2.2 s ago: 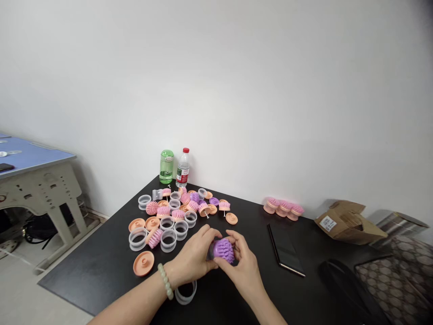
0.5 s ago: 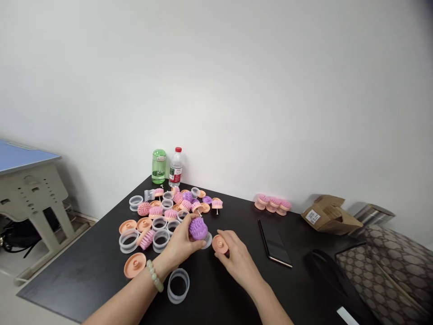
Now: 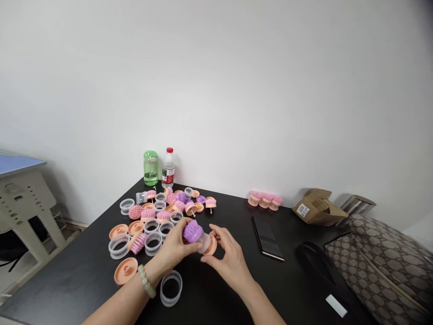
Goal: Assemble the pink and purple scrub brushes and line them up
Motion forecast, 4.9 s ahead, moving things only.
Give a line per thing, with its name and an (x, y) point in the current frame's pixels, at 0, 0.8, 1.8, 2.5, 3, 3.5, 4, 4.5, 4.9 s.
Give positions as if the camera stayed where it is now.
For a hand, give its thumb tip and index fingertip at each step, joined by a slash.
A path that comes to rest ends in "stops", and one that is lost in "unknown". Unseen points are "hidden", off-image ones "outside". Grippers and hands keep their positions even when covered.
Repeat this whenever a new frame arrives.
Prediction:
orange round cap: (211, 246) (209, 245) (210, 239) (208, 241) (207, 240) (213, 247) (215, 250) (208, 237) (208, 238)
left hand: (204, 244)/(197, 227) (206, 242)/(198, 227) (207, 235)/(199, 226) (205, 235)/(193, 221) (206, 234)/(190, 217) (208, 242)/(197, 225) (211, 245)/(201, 229) (207, 233)/(195, 216) (208, 235)/(194, 218)
right hand: (206, 255)/(208, 226) (199, 256)/(207, 234) (276, 220)/(269, 218) (279, 227)/(273, 219) (287, 223)/(288, 218) (201, 266)/(206, 232) (203, 271)/(217, 228) (221, 258)/(218, 241) (279, 251)/(284, 245)

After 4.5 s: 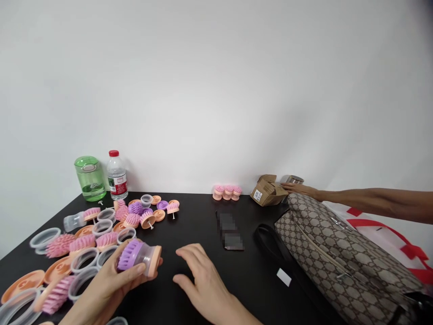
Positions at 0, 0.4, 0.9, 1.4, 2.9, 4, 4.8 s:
purple scrub brush with clear body: (135, 256) (136, 256) (138, 262) (139, 266) (136, 269) (137, 276) (147, 270)
orange round cap: (154, 261) (154, 262) (157, 271) (160, 272) (159, 271) (157, 280) (169, 269)
left hand: (152, 258)/(145, 233) (152, 259)/(144, 237) (152, 263)/(144, 241) (158, 272)/(149, 251) (155, 265)/(152, 259) (156, 267)/(150, 271) (153, 267)/(156, 261)
right hand: (178, 276)/(173, 257) (238, 245)/(243, 237) (144, 299)/(151, 248) (150, 293)/(157, 255) (169, 281)/(150, 275) (157, 296)/(154, 258) (164, 277)/(166, 268)

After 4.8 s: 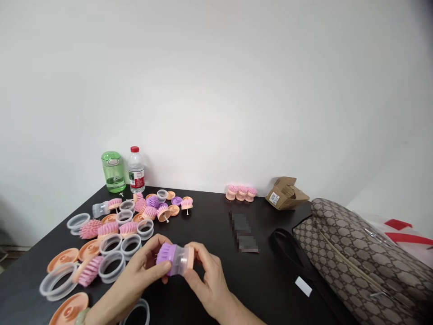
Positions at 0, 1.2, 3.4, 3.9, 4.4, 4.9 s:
purple scrub brush with clear body: (171, 258) (157, 264) (217, 189) (214, 193) stops
orange round cap: (190, 260) (178, 261) (215, 195) (213, 198) stops
pink brush head: (187, 204) (187, 204) (187, 204) (183, 208) (189, 236) (202, 239)
clear plastic brush body: (137, 312) (137, 312) (137, 312) (137, 312) (136, 324) (165, 265)
left hand: (173, 257)/(174, 252) (176, 274)/(172, 248) (165, 269)/(173, 247) (144, 234)/(142, 223) outside/(152, 320) (168, 273)/(170, 252)
right hand: (183, 267)/(184, 260) (182, 263)/(178, 252) (211, 190)/(215, 187) (183, 212)/(181, 204) (185, 236)/(194, 233) (202, 238)/(200, 226)

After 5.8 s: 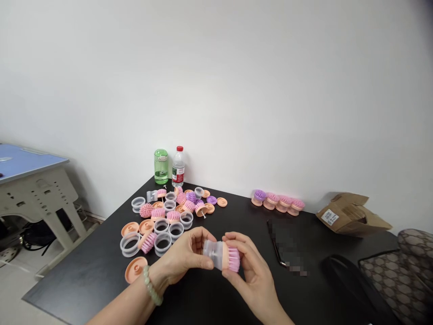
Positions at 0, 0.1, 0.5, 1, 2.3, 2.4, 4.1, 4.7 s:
pink brush head: (231, 258) (230, 258) (226, 263) (233, 257) (238, 258) (238, 257) (192, 277) (189, 242)
orange round cap: (209, 209) (209, 209) (209, 209) (209, 209) (209, 209) (209, 209) (208, 212) (235, 236)
left hand: (219, 270)/(215, 244) (219, 271)/(214, 246) (219, 258)/(212, 253) (227, 280)/(219, 250) (218, 258)/(219, 235) (222, 256)/(218, 241) outside/(229, 275) (212, 253)/(209, 234)
right hand: (223, 267)/(225, 246) (223, 269)/(225, 247) (220, 277)/(221, 255) (225, 261)/(227, 245) (229, 251)/(227, 245) (229, 252)/(228, 243) (211, 216)/(206, 204) (237, 237)/(238, 235)

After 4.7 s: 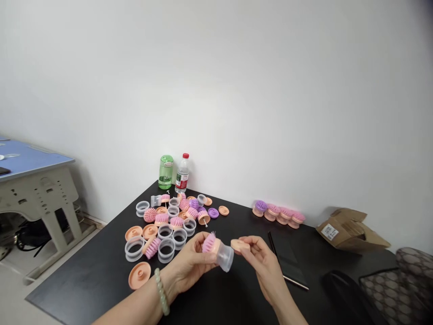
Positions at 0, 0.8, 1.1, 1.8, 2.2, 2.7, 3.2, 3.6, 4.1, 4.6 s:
pink brush head: (211, 246) (213, 251) (212, 252) (215, 255) (215, 255) (215, 256) (217, 259) (212, 251) stops
orange round cap: (239, 246) (235, 256) (234, 258) (235, 262) (235, 265) (235, 261) (236, 260) (230, 253) (232, 258) (231, 260)
left hand: (219, 261)/(215, 242) (226, 270)/(220, 247) (225, 274)/(219, 249) (225, 263)/(219, 256) (222, 252)/(218, 257) (227, 282)/(221, 250) (230, 286)/(223, 253) (220, 266)/(212, 238) (224, 263)/(215, 239) (224, 270)/(216, 236)
right hand: (241, 246)/(241, 245) (230, 265)/(232, 240) (230, 268)/(228, 243) (229, 272)/(229, 250) (232, 269)/(228, 252) (230, 266)/(228, 251) (229, 261)/(227, 257) (226, 261)/(224, 242) (226, 263)/(225, 246) (223, 266)/(226, 244)

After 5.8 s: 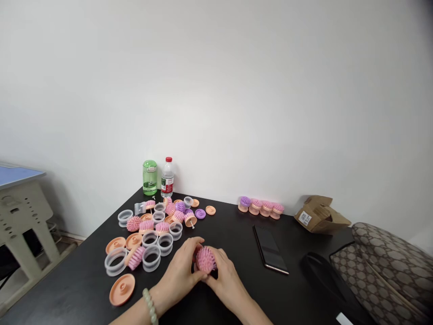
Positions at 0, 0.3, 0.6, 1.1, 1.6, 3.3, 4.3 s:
pink brush head: (205, 259) (224, 230) (229, 211) (231, 200) stops
clear plastic brush body: hidden (221, 237) (227, 217) (229, 205) stops
orange round cap: hidden (218, 241) (225, 220) (227, 206) stops
clear plastic brush body: (151, 258) (151, 258) (151, 258) (151, 258) (151, 258) (177, 230) (194, 251)
pink brush head: (190, 219) (190, 219) (190, 219) (190, 219) (190, 219) (194, 218) (207, 248)
left hand: (200, 274)/(205, 243) (201, 275)/(206, 245) (199, 278)/(207, 245) (208, 262)/(210, 248) (203, 268)/(207, 253) (169, 214)/(181, 223) (205, 266)/(202, 245)
right hand: (206, 272)/(200, 253) (220, 237)/(223, 232) (227, 213)/(230, 212) (231, 203)/(236, 200) (211, 251)/(214, 239) (189, 221)/(189, 217) (203, 254)/(213, 234)

